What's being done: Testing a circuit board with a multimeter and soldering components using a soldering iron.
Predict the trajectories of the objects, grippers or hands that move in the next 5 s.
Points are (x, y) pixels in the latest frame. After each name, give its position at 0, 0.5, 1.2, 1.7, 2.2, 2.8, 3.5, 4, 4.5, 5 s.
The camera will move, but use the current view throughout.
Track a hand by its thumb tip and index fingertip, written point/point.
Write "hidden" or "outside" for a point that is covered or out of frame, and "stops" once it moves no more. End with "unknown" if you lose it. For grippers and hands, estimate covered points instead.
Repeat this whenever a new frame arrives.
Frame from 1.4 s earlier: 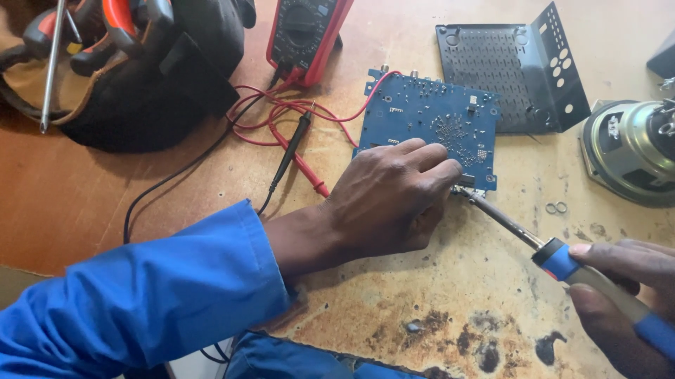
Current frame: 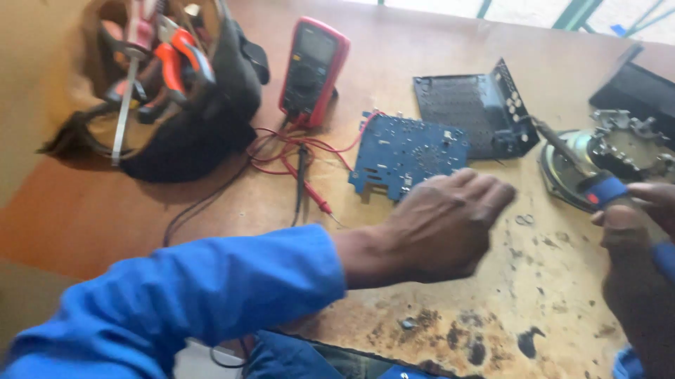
blue circuit board: (409, 156) (409, 156) (409, 156) (409, 156) (413, 165) (453, 205) (477, 154) (457, 117) (431, 130) (433, 149)
blue-handled soldering iron: (601, 189) (581, 172) (548, 144) (490, 105) (461, 102) (527, 114) (604, 102) (590, 117) (561, 86) (587, 104)
copper tube: hidden hidden hidden hidden hidden hidden hidden (399, 171) (371, 162) (345, 165)
red test probe with lead: (315, 196) (315, 196) (315, 196) (315, 196) (315, 196) (322, 203) (310, 184) (298, 163) stops
left hand: (480, 225)/(501, 207) (500, 216)/(540, 168) (210, 1)/outside (210, 13)/outside outside (369, 135)/(407, 118) (393, 171)/(401, 164) (435, 214)/(434, 132) (403, 205)/(428, 120) (397, 167)/(390, 132)

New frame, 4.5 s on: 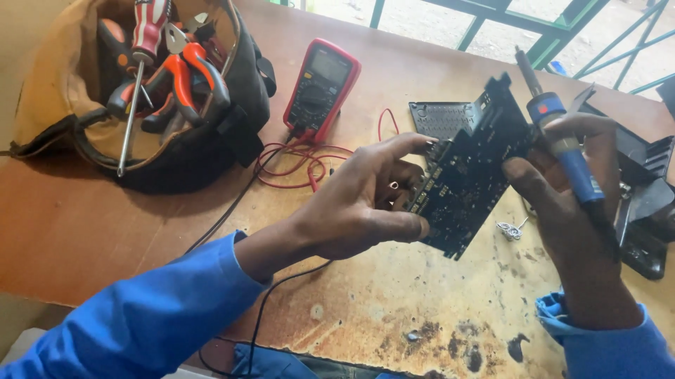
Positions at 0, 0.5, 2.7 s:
blue circuit board: (471, 168) (470, 183) (489, 189)
blue-handled soldering iron: (555, 126) (575, 144) (575, 144)
copper tube: (393, 187) (371, 191) (478, 281)
left hand: (431, 232)/(444, 150) (423, 195)/(419, 162) (445, 368)/(438, 258)
right hand: (508, 163)/(553, 133) (517, 183)/(584, 154) (529, 191)/(552, 154)

